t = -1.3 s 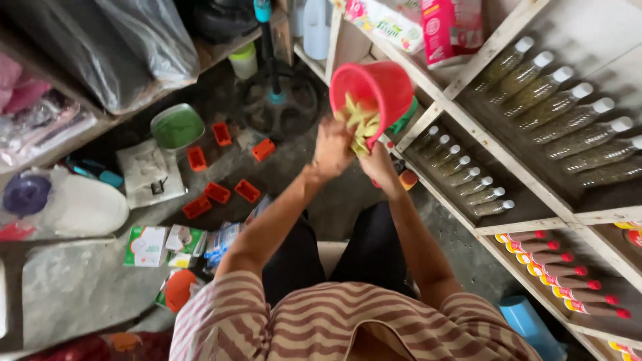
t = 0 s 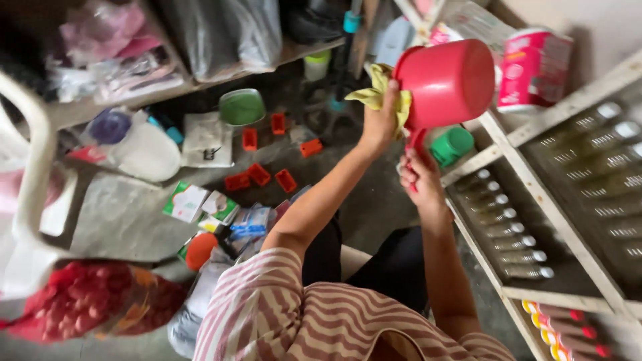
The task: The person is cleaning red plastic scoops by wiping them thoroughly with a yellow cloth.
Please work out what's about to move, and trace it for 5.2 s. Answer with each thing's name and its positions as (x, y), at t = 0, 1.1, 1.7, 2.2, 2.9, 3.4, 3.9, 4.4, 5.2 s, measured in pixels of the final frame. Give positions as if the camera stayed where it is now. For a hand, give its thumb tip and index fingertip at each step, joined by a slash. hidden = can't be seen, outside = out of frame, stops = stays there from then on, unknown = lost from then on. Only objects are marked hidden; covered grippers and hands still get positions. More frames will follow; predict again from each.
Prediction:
large red plastic scoop: (444, 85) (415, 116) (395, 139) (400, 141) (421, 87) (395, 17) outside outside outside
yellow cloth: (381, 95) (382, 68) (397, 78) (406, 99) (377, 61) (442, 51) outside outside outside
left hand: (398, 79)/(397, 83) (393, 94)/(378, 80) (398, 113)/(390, 92) (404, 125)/(410, 103) (392, 66)/(397, 56) (453, 70)/(449, 41) outside outside outside
right hand: (410, 147)/(409, 148) (393, 168)/(398, 173) (381, 184)/(377, 179) (393, 181)/(397, 176) (433, 138)/(440, 125) (442, 74)/(458, 59) outside outside outside

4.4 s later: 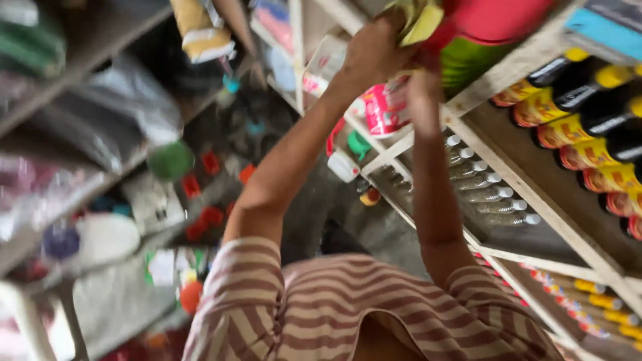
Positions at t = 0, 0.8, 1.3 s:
large red plastic scoop: (492, 18) (460, 17) (460, 17)
yellow cloth: (419, 20) (338, 59) (235, 72)
left hand: (418, 49)/(397, 36) (353, 89)/(334, 70) (246, 80)/(233, 78)
right hand: (419, 56)/(416, 51) (401, 55)/(414, 49) (280, 85)/(293, 75)

